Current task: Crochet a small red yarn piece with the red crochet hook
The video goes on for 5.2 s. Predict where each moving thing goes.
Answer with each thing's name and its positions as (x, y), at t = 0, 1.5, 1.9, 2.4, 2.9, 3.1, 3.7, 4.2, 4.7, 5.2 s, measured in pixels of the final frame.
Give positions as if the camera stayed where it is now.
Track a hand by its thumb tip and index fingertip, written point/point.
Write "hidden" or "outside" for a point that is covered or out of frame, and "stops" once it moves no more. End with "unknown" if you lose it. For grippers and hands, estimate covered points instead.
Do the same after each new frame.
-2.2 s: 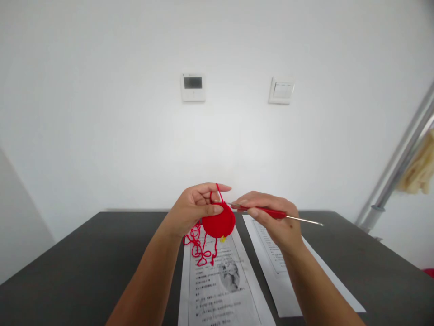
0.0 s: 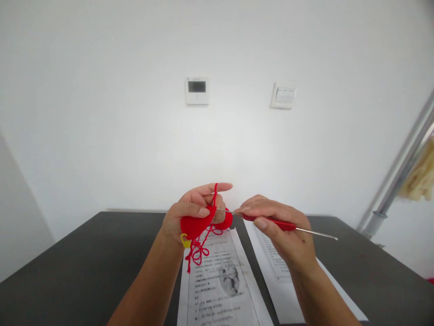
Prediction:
red-handled crochet hook: (279, 225) (283, 221) (288, 218) (299, 228) (275, 235) (273, 238) (278, 223) (281, 215) (277, 225) (268, 226)
round red crochet piece with yellow stitch marker: (198, 223) (227, 226) (226, 229) (226, 225) (225, 215) (225, 219) (218, 203) (222, 222) (220, 217) (223, 216)
left hand: (210, 212)/(230, 189) (230, 208)/(234, 190) (232, 214)/(233, 194) (226, 208)/(232, 193) (227, 203)/(224, 181) (236, 205)/(229, 181) (225, 196)/(224, 177) (232, 210)/(233, 195) (230, 204)/(231, 193) (238, 209)/(231, 178)
right hand: (253, 220)/(244, 216) (250, 213)/(248, 212) (260, 213)/(254, 216) (254, 215)/(247, 224) (241, 216)/(233, 213) (243, 222)/(233, 218) (244, 209)/(236, 208) (247, 210)/(245, 209) (243, 215)/(235, 214) (238, 209)/(231, 211)

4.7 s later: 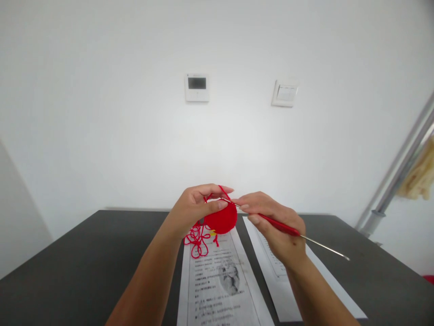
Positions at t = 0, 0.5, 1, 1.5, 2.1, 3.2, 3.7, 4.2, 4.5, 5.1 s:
red-handled crochet hook: (281, 225) (271, 226) (267, 235) (278, 231) (287, 227) (292, 229) (287, 223) (285, 213) (286, 210) (305, 221)
round red crochet piece with yellow stitch marker: (221, 216) (224, 215) (215, 227) (212, 230) (200, 229) (219, 223) (227, 222) (229, 225) (230, 229) (232, 231)
left hand: (232, 203)/(233, 192) (239, 208)/(232, 177) (231, 219)/(239, 194) (230, 218)/(245, 194) (215, 218)/(242, 195) (234, 215)/(238, 197) (238, 207)/(238, 189) (234, 209)/(233, 189) (233, 210)/(234, 192) (236, 212)/(237, 196)
right hand: (245, 215)/(238, 214) (240, 209)/(233, 210) (234, 217)/(229, 217) (243, 221)/(239, 222) (257, 227)/(252, 221) (253, 215)/(251, 214) (245, 211)/(244, 209) (255, 207)/(251, 205) (265, 205)/(258, 207) (269, 214)/(262, 222)

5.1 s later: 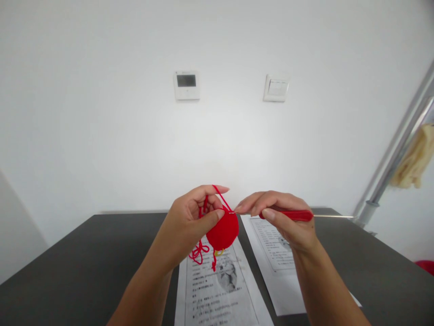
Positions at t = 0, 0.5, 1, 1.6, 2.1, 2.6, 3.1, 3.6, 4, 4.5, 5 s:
red-handled crochet hook: (293, 216) (281, 225) (271, 232) (271, 219) (276, 215) (273, 222) (247, 235) (265, 229) (271, 228) (273, 229) (276, 218)
round red crochet piece with yellow stitch marker: (223, 229) (225, 224) (223, 221) (213, 200) (222, 222) (221, 214) (217, 220) (209, 226) (187, 226) (188, 230) (203, 228)
left hand: (226, 210)/(228, 193) (222, 208)/(233, 204) (234, 208)/(226, 181) (213, 192)/(214, 177) (229, 210)/(230, 195) (228, 206)/(227, 182) (227, 205)/(228, 181) (226, 214)/(233, 186) (205, 213)/(228, 189) (204, 217)/(230, 194) (220, 221)/(228, 198)
right hand: (258, 210)/(251, 218) (241, 215)/(234, 219) (238, 219)/(229, 214) (236, 204)/(230, 203) (239, 207)/(237, 207) (236, 210)/(233, 211) (225, 212)/(221, 211) (229, 218)/(220, 216) (241, 223)/(231, 223) (245, 227)/(234, 222) (251, 215)/(241, 214)

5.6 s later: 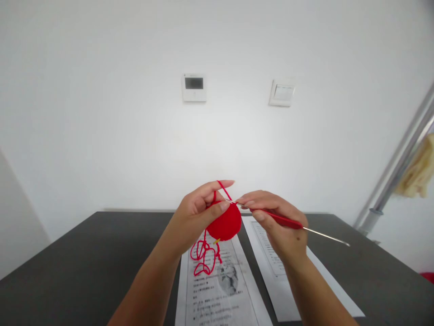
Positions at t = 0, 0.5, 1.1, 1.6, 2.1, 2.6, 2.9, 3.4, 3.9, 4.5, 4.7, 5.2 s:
red-handled crochet hook: (286, 221) (284, 212) (296, 226) (278, 228) (259, 229) (286, 210) (278, 228) (268, 230) (266, 230) (282, 237) (285, 233) (280, 240)
round red crochet piece with yellow stitch marker: (224, 222) (224, 222) (223, 216) (231, 219) (225, 213) (224, 215) (226, 226) (224, 219) (216, 224) (201, 220) (199, 222) (216, 221)
left hand: (233, 203)/(234, 184) (230, 203)/(230, 184) (225, 202)/(233, 188) (238, 205)/(226, 180) (230, 197)/(223, 176) (229, 202)/(228, 186) (233, 212)/(235, 192) (240, 210)/(234, 183) (231, 216)/(237, 195) (216, 209)/(229, 190) (215, 211)/(227, 196) (233, 214)/(233, 198)
right hand: (249, 210)/(246, 210) (262, 208)/(254, 208) (254, 210)/(251, 216) (242, 215)/(237, 212) (236, 209)/(227, 206) (251, 205)/(248, 207) (242, 218)/(235, 214) (236, 213)/(228, 213) (234, 214)/(229, 212) (244, 224)/(239, 221) (250, 224)/(246, 221) (244, 224)/(238, 219)

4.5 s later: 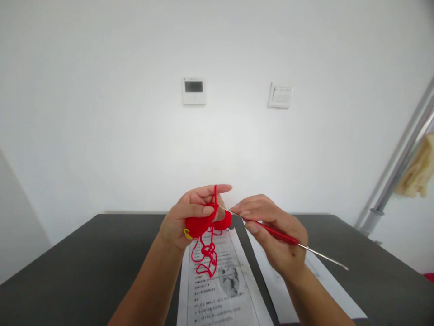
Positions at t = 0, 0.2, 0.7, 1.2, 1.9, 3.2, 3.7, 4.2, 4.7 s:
red-handled crochet hook: (281, 236) (284, 232) (279, 239) (283, 222) (287, 215) (281, 241) (297, 241) (293, 250) (287, 263)
round red crochet piece with yellow stitch marker: (201, 221) (200, 223) (217, 221) (223, 223) (223, 227) (223, 217) (224, 213) (227, 211) hidden
left hand: (216, 210)/(229, 191) (215, 211)/(227, 197) (233, 214)/(233, 199) (230, 207)/(231, 196) (229, 214)/(232, 206) (218, 203)/(230, 202) (222, 204)/(233, 209) (224, 208)/(237, 217) (232, 219)/(252, 214)
right hand: (243, 224)/(238, 220) (250, 224)/(246, 221) (243, 224)/(237, 218) (247, 210)/(244, 212) (259, 212)/(253, 216) (243, 220)/(235, 225) (254, 222)/(246, 226) (255, 228)/(242, 227) (253, 239)/(247, 235)

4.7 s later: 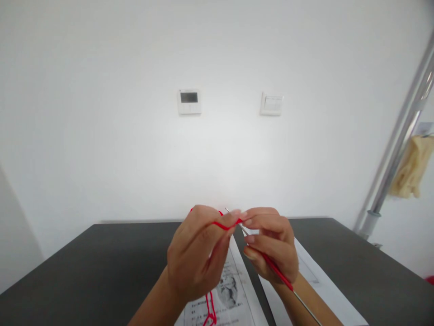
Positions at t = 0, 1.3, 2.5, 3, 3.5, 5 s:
red-handled crochet hook: (275, 269) (263, 229) (270, 229) (266, 235) (250, 232) (272, 243)
round red crochet piece with yellow stitch marker: hidden (213, 208) (218, 235) (213, 222) (216, 219) (190, 236)
left hand: (225, 226)/(242, 221) (213, 202)/(221, 193) (224, 221)/(226, 214) (222, 208)/(223, 197) (224, 209)/(215, 181) (203, 227)/(225, 203)
right hand: (244, 246)/(237, 242) (235, 217)/(226, 214) (238, 226)/(232, 224) (236, 222)/(223, 223) (227, 214)/(218, 213) (239, 237)/(228, 236)

